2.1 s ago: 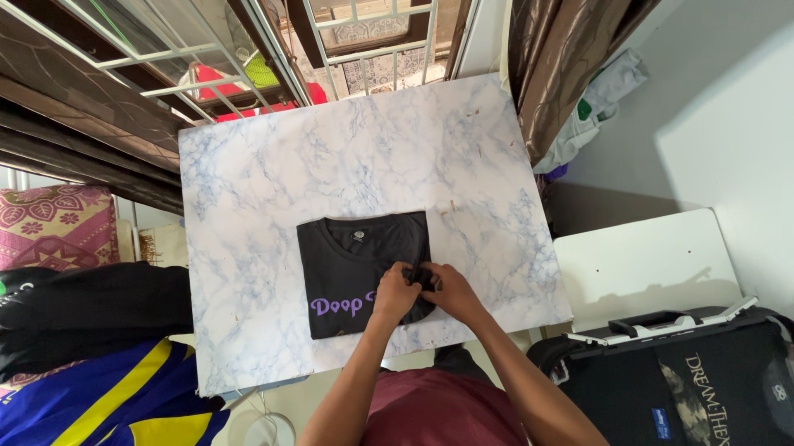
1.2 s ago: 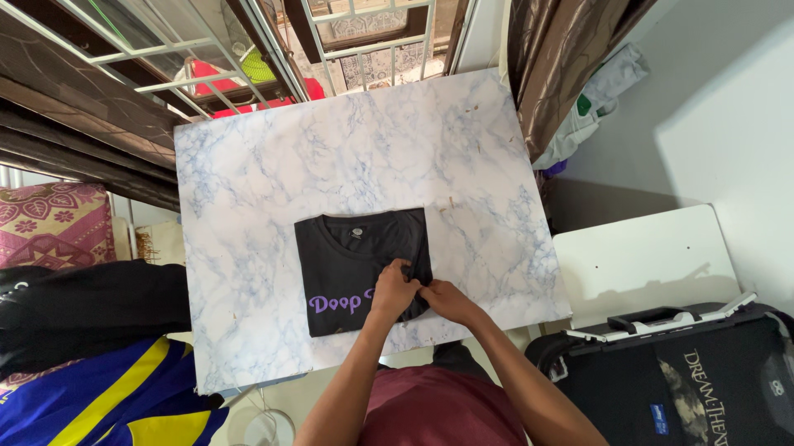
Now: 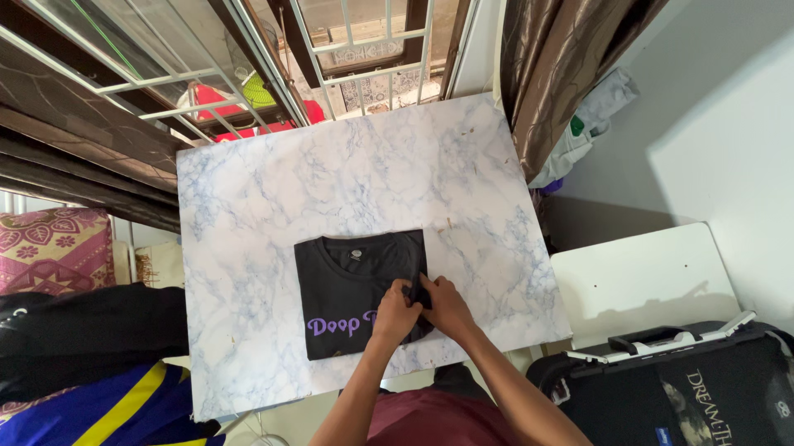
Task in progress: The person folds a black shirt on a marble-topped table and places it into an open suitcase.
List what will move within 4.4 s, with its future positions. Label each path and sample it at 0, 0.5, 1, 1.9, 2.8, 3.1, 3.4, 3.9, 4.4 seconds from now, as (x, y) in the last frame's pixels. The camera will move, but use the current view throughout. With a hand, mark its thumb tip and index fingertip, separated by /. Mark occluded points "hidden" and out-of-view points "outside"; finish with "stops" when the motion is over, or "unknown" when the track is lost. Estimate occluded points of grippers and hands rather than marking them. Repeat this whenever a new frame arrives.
left hand: (418, 304)/(406, 284) (418, 295)/(411, 281) (422, 294)/(422, 275) (364, 282)/(348, 259) (340, 281)/(321, 260) (339, 252)/(318, 227) (341, 253)/(319, 229) (344, 255)/(335, 230) (336, 251)/(318, 224)
right hand: (422, 310)/(421, 270) (425, 306)/(425, 274) (423, 323)/(436, 331) (399, 326)/(406, 295) (409, 280)/(428, 249) (381, 255)/(400, 221) stops

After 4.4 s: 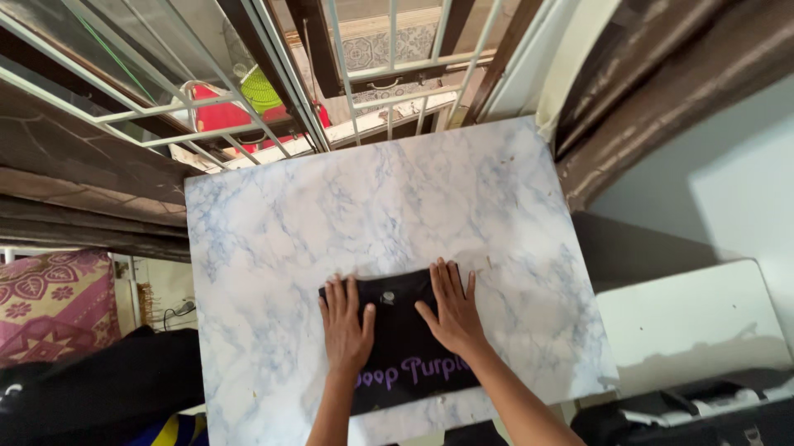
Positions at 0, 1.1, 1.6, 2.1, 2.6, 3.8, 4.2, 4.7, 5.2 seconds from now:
black Deep Purple T-shirt: (396, 338) (403, 343) (433, 351) (543, 394) outside (662, 412) (672, 426) (670, 426) (619, 392)
left hand: (369, 302)/(348, 272) (351, 341)/(348, 339) (386, 340)/(387, 333) (491, 344)/(471, 337) (584, 389)/(566, 371) outside outside outside (565, 382)/(554, 348)
right hand: (419, 301)/(437, 262) (455, 346)/(458, 342) (495, 374)/(489, 361) (620, 442)/(600, 425) outside (689, 363)/(676, 339) (667, 372)/(655, 347) (687, 374)/(688, 351) outside

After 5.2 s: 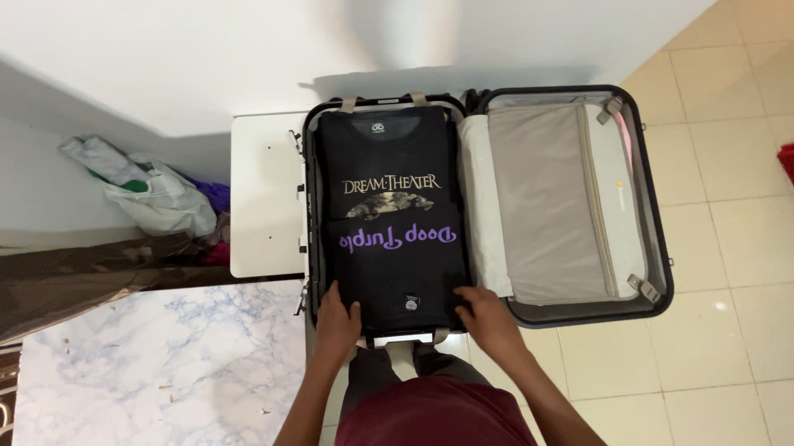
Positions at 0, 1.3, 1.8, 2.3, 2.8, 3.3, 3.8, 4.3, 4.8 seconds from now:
black Deep Purple T-shirt: (397, 273) (394, 270) (391, 281) (414, 280) (423, 263) (410, 267) (393, 277) (396, 270) (400, 261)
left hand: (356, 301)/(333, 280) (330, 306)/(331, 272) (335, 313)/(331, 287) (416, 304)/(385, 266) (433, 316)/(394, 268) (396, 272)/(366, 239) (374, 248)/(363, 220) (375, 242)/(345, 216) (398, 293)/(369, 269)
right hand: (459, 311)/(458, 291) (441, 320)/(441, 298) (433, 326)/(435, 310) (412, 286)/(427, 245) (434, 324)/(457, 291) (425, 274)/(437, 265) (382, 254)/(382, 222) (429, 244)/(450, 212) (422, 310)/(440, 300)

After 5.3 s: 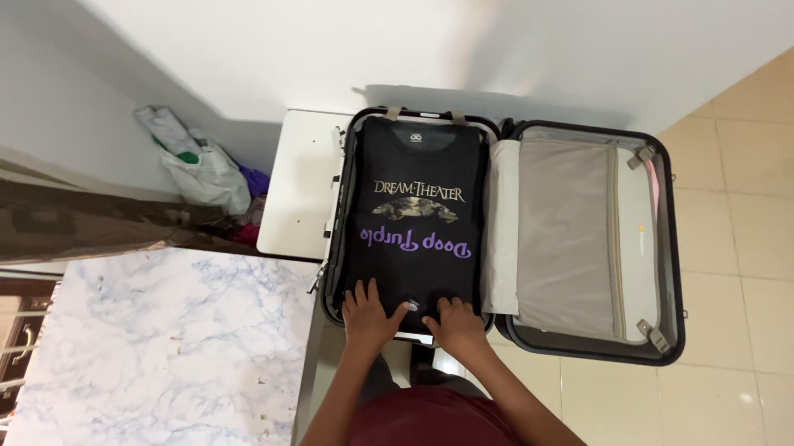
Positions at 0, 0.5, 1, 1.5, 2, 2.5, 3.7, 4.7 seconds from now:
black Deep Purple T-shirt: (409, 270) outside stops
left hand: (406, 307)/(368, 281) (412, 295)/(402, 273) (316, 386)/(318, 343) outside outside outside outside outside
right hand: (425, 323)/(443, 313) (433, 289)/(438, 277) (353, 364)/(347, 345) outside outside outside outside outside

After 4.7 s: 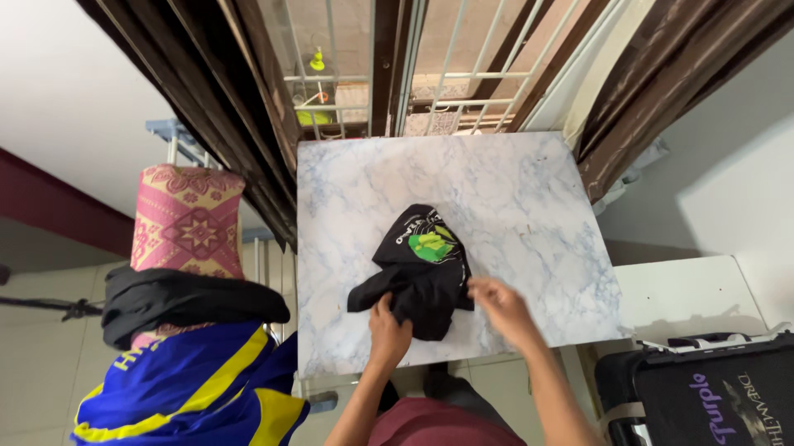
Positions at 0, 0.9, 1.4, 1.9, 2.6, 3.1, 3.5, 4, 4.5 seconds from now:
black T-shirt with green print: (419, 270) (524, 227) (543, 224) (556, 224) (579, 241) (592, 252) (614, 222) (570, 205) (539, 221)
left hand: (405, 320)/(387, 294) (456, 301)/(454, 264) (448, 253)/(459, 238) (467, 248)/(480, 226) (492, 287)/(489, 269) (486, 232)/(486, 218) (464, 293)/(462, 271) (349, 200)/(350, 186) (354, 266)/(354, 255)
right hand: (475, 290)/(470, 284) (539, 232)/(530, 222) (548, 249)/(533, 233) (539, 255)/(528, 245) (622, 223)/(596, 226) (589, 273)/(580, 244) (679, 195)/(678, 178) (683, 171)/(679, 155) (632, 251)/(600, 237)

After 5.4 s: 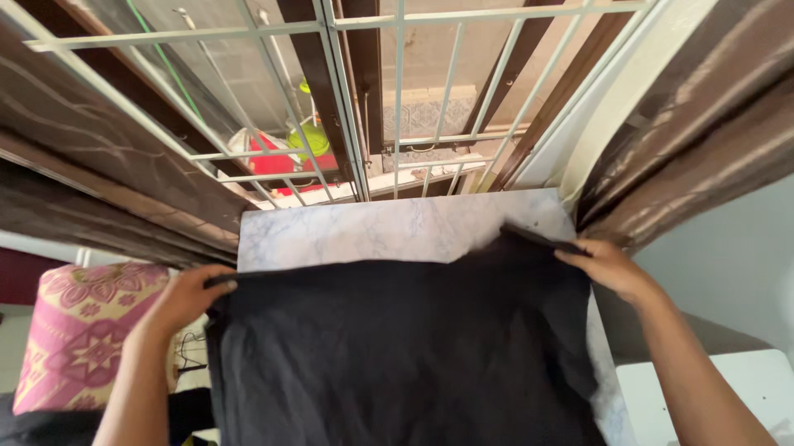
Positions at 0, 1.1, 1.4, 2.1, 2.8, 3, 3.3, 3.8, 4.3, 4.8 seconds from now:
black T-shirt with green print: (403, 353) (389, 310) (399, 312) (398, 328) (406, 330) (405, 331) (411, 334) (406, 336) (405, 329) (401, 339)
left hand: (234, 284)/(234, 272) (265, 400)/(230, 396) (267, 397)/(247, 388) (303, 432)/(265, 415) outside/(292, 438) outside/(301, 443) outside/(409, 405) outside/(416, 398) outside/(418, 395) (424, 401)/(412, 369)
right hand: (558, 254)/(561, 254) (481, 352)/(496, 328) (489, 378)/(513, 351) (494, 396)/(515, 364) (498, 428)/(519, 390) (498, 432)/(523, 398) outside/(466, 407) (514, 423)/(537, 394) (507, 415)/(513, 381) (437, 408)/(440, 373)

